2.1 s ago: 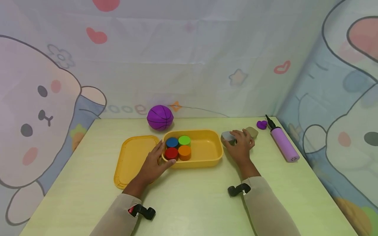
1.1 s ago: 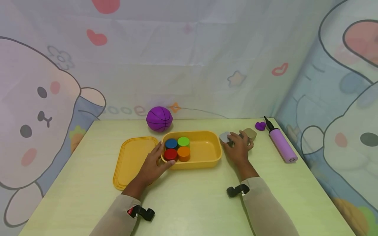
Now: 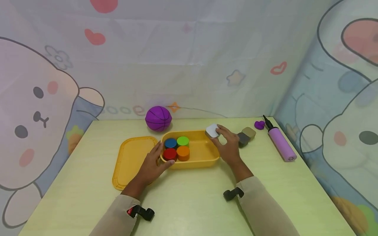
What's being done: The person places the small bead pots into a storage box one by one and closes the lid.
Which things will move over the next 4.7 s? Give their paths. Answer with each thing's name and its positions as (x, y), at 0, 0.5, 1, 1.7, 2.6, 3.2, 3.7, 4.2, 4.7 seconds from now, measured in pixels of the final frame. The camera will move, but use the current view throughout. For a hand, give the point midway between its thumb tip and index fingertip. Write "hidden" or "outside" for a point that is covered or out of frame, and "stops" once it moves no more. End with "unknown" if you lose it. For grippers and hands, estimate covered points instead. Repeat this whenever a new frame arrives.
light gray square bead pot: (213, 131) (204, 138) (199, 138) (196, 143) stops
right hand: (211, 133) (201, 139) (197, 138) (195, 145) (196, 136) (218, 130) (233, 133) (235, 135) (235, 137)

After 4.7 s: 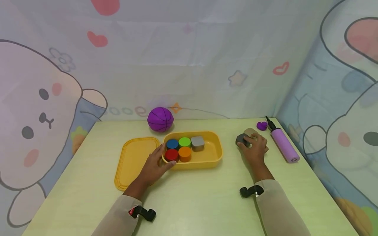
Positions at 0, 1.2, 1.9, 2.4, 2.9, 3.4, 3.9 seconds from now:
dark gray square bead pot: (242, 140) (239, 138) (227, 135) (213, 138) (207, 143) (200, 149) (200, 152)
right hand: (237, 138) (235, 138) (224, 136) (212, 139) (205, 143) (200, 148) (200, 152)

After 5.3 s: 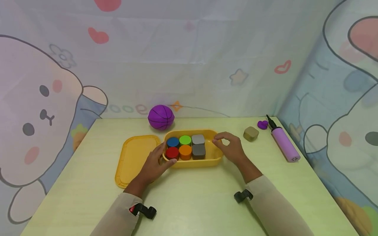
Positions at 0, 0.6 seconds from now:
right hand: (210, 139) (236, 130)

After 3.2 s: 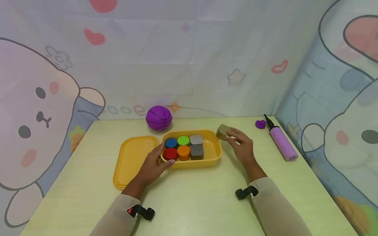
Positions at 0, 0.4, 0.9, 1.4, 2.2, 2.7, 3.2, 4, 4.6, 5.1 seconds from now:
beige square bead pot: (223, 132) (214, 135) (210, 143) (209, 145) (210, 148) stops
right hand: (224, 133) (214, 137) (210, 143) (210, 144) (209, 144) (200, 146) (179, 162) (161, 181) (157, 177) (154, 177)

